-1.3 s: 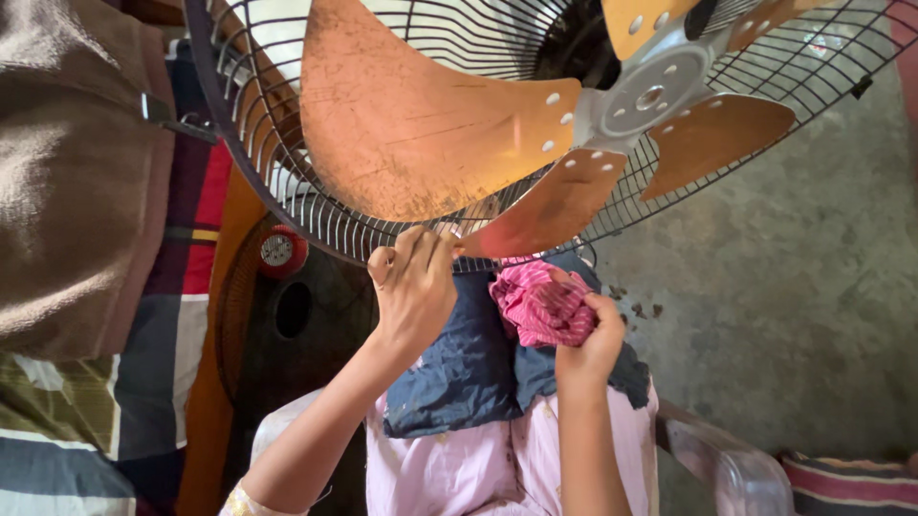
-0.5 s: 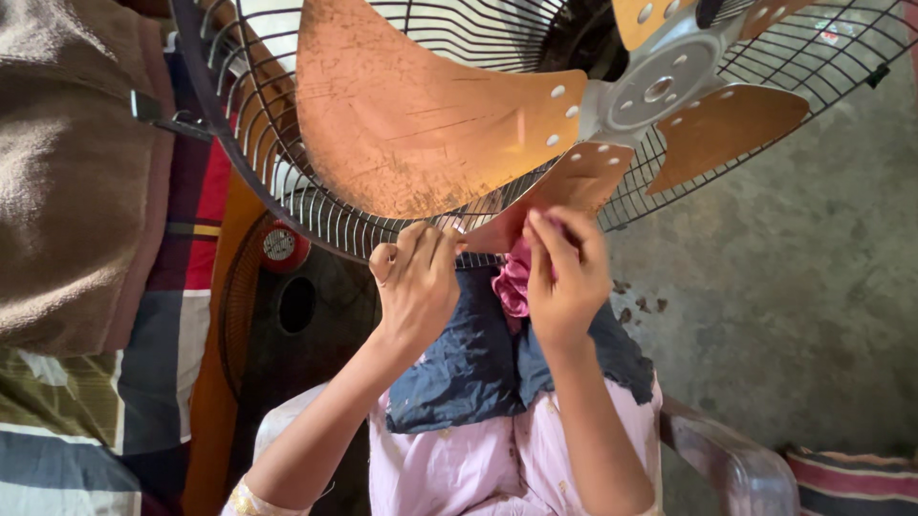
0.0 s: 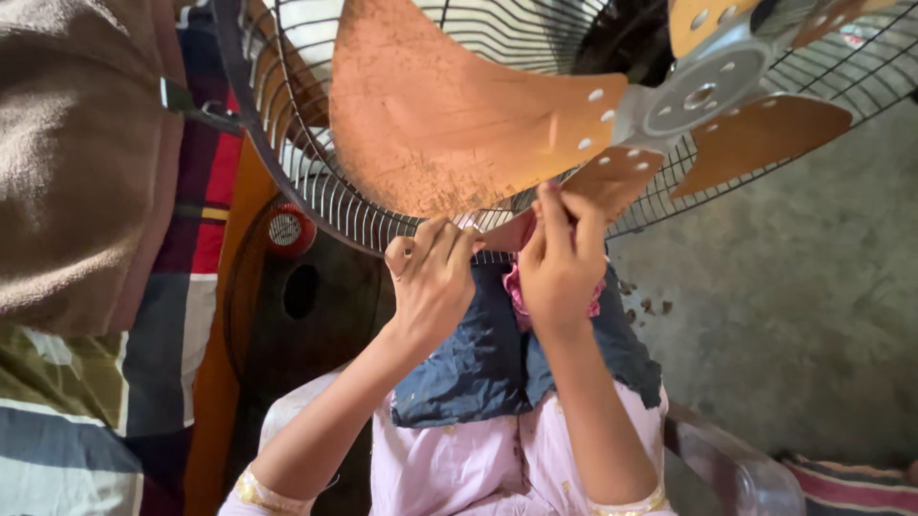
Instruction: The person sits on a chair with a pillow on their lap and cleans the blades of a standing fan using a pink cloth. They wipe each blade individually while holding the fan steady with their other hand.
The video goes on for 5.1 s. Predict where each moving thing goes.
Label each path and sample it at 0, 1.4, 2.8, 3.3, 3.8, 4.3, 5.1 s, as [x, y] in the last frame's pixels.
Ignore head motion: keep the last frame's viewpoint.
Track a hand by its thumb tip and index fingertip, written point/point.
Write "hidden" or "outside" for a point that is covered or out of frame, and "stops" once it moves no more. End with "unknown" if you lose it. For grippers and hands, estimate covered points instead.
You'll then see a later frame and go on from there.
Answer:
pink striped cloth: [516, 287] [588, 278] [593, 267] [594, 274] [601, 272] [545, 289] [614, 297]
standing fan with orange blades: [700, 97] [698, 96] [692, 84] [691, 88] [686, 90] [704, 103] [731, 125]
left hand: [471, 243]/[473, 235] [476, 251]/[479, 243] [473, 251]/[478, 238] [473, 253]/[478, 242] [472, 256]/[476, 244] [484, 266]/[492, 251] [507, 285]/[506, 264]
right hand: [545, 205]/[547, 182] [524, 255]/[539, 217] [534, 243]/[554, 193] [534, 246]/[556, 196] [546, 235]/[571, 181] [575, 226]/[607, 165] [561, 279]/[588, 230]

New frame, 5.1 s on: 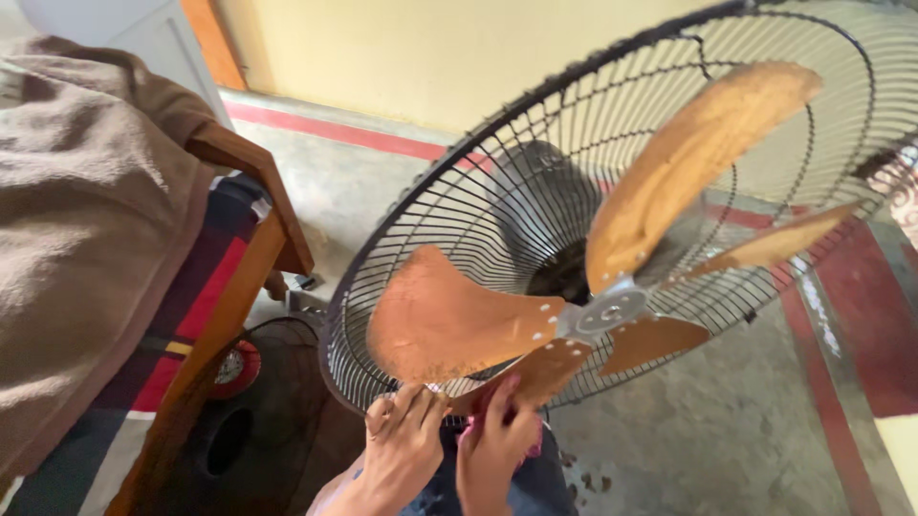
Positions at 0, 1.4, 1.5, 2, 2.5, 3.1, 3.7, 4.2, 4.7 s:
pink striped cloth: [528, 437] [497, 437] [496, 443] [549, 442] [530, 451] [515, 441] [508, 441] [507, 423] [493, 410]
standing fan with orange blades: [610, 312] [640, 312] [636, 311] [632, 318] [638, 327] [614, 318] [604, 322] [596, 319] [596, 299]
left hand: [439, 416]/[441, 397] [465, 431]/[461, 402] [461, 437]/[462, 407] [456, 439]/[457, 408] [450, 444]/[454, 408] [438, 418]/[442, 398] [426, 412]/[433, 394] [429, 404]/[431, 392] [427, 404]/[434, 389]
right hand: [486, 416]/[510, 375] [511, 404]/[529, 371] [533, 396]/[551, 356] [505, 416]/[509, 407] [494, 415]/[489, 416] [453, 450]/[470, 401] [441, 452]/[458, 404] [470, 407]/[498, 377] [527, 361]/[535, 356]

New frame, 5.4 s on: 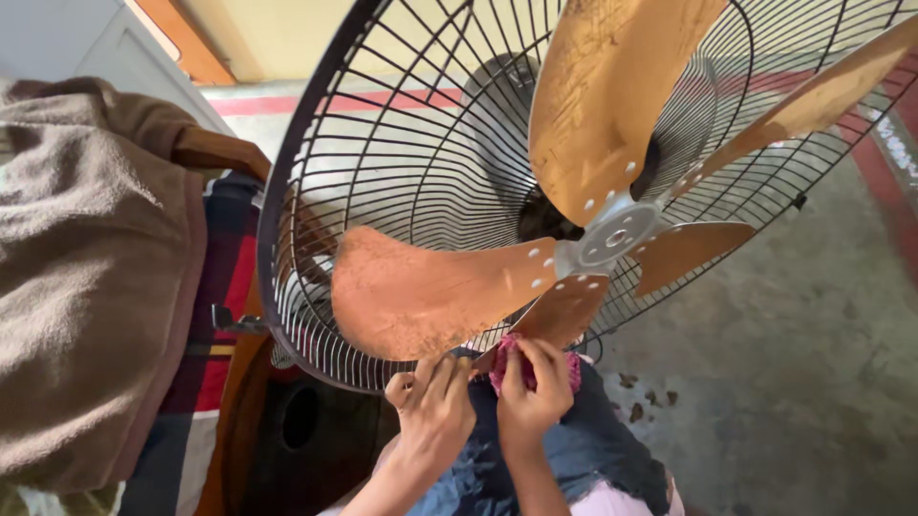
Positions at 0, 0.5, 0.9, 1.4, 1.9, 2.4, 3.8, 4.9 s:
pink striped cloth: [534, 365] [534, 375] [519, 368] [530, 371] [521, 353] [543, 383] [534, 381] [533, 384]
standing fan with orange blades: [617, 238] [614, 240] [609, 223] [600, 239] [594, 231] [590, 249] [580, 236] [581, 229]
left hand: [465, 373]/[467, 357] [458, 370]/[462, 359] [457, 370]/[461, 354] [455, 367]/[461, 354] stops
right hand: [518, 338]/[526, 334] [511, 348]/[518, 340] [548, 283]/[556, 284] [499, 357]/[504, 355] [543, 287]/[551, 290] [493, 366]/[496, 361] [464, 380]/[468, 372] [457, 391]/[461, 384]

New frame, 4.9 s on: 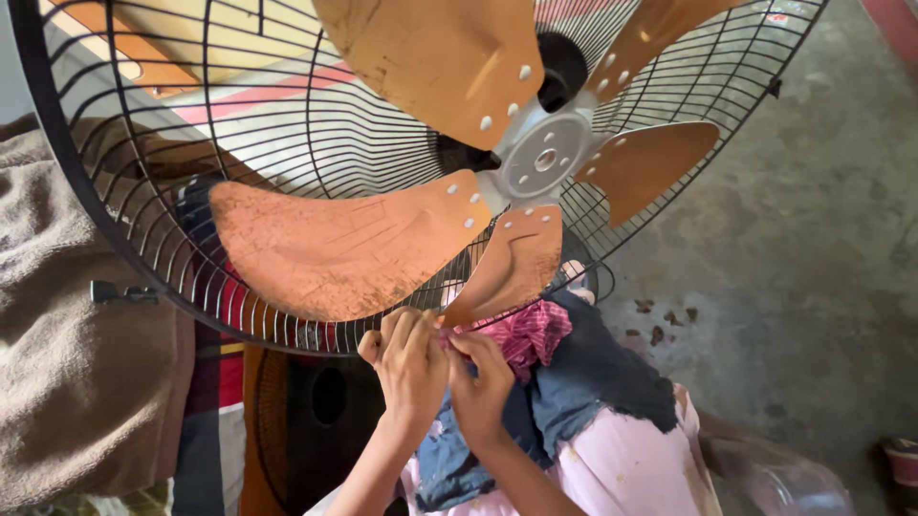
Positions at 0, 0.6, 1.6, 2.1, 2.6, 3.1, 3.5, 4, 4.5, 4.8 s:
pink striped cloth: [526, 333] [506, 341] [511, 340] [510, 334] [508, 316] [516, 325] [539, 299] [523, 304] [520, 327] [525, 311]
left hand: [433, 330]/[436, 313] [436, 326]/[437, 311] [429, 318]/[439, 318] [427, 318]/[440, 312] [435, 319]/[443, 311] [444, 317]/[441, 319] stops
right hand: [450, 352]/[452, 343] [530, 363]/[526, 331] [442, 347]/[443, 326] [444, 341]/[447, 325] [470, 318]/[478, 304] [550, 272]/[545, 260] [530, 287]/[528, 276] [554, 239]/[552, 233] [548, 284]/[546, 274] [554, 251]/[556, 244]

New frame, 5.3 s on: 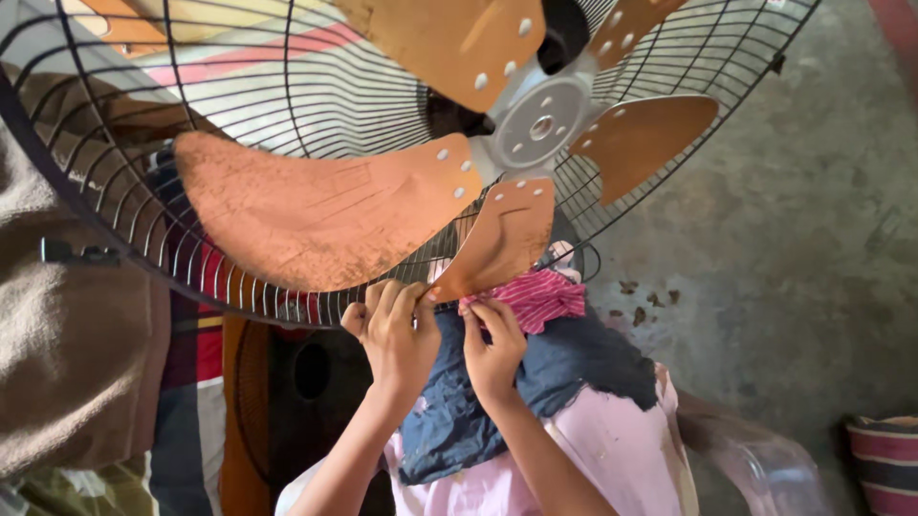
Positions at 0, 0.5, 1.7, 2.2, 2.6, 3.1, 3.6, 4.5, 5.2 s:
pink striped cloth: [534, 300] [526, 301] [545, 296] [537, 298] [516, 304] [536, 302] [534, 289] [499, 292] [499, 284]
right hand: [468, 310]/[472, 306] [520, 305]/[526, 286] [607, 238]/[607, 238] [497, 304]/[506, 289] [482, 289]/[485, 287] [581, 274]/[586, 269] [498, 265]/[501, 251] [514, 262]/[515, 252] [519, 227]/[514, 217]

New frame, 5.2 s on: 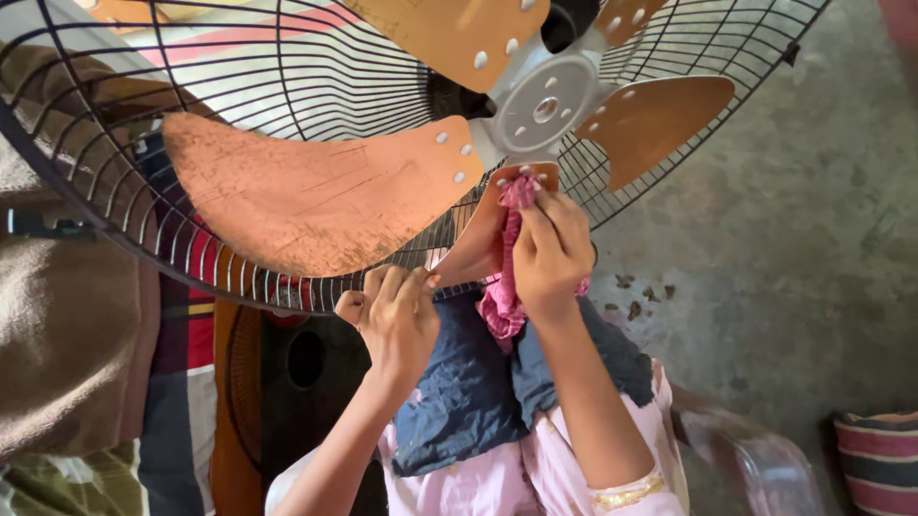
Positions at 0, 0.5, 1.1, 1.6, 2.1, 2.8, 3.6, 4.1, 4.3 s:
pink striped cloth: [508, 272] [509, 268] [517, 268] [536, 279] [491, 293] [466, 288] [500, 296] [521, 278] [516, 280]
left hand: [430, 275]/[427, 270] [429, 277]/[428, 270] [429, 277]/[429, 270] [430, 279]/[426, 275] [430, 280]/[428, 279] [408, 280]/[435, 281] [432, 276]/[431, 278] stops
right hand: [530, 214]/[525, 204] [538, 213]/[532, 204] [557, 218]/[553, 209] [505, 283]/[510, 280] [493, 287]/[497, 285] [474, 283]/[472, 274] [460, 297]/[461, 286] [562, 212]/[558, 201] [552, 235]/[548, 222]

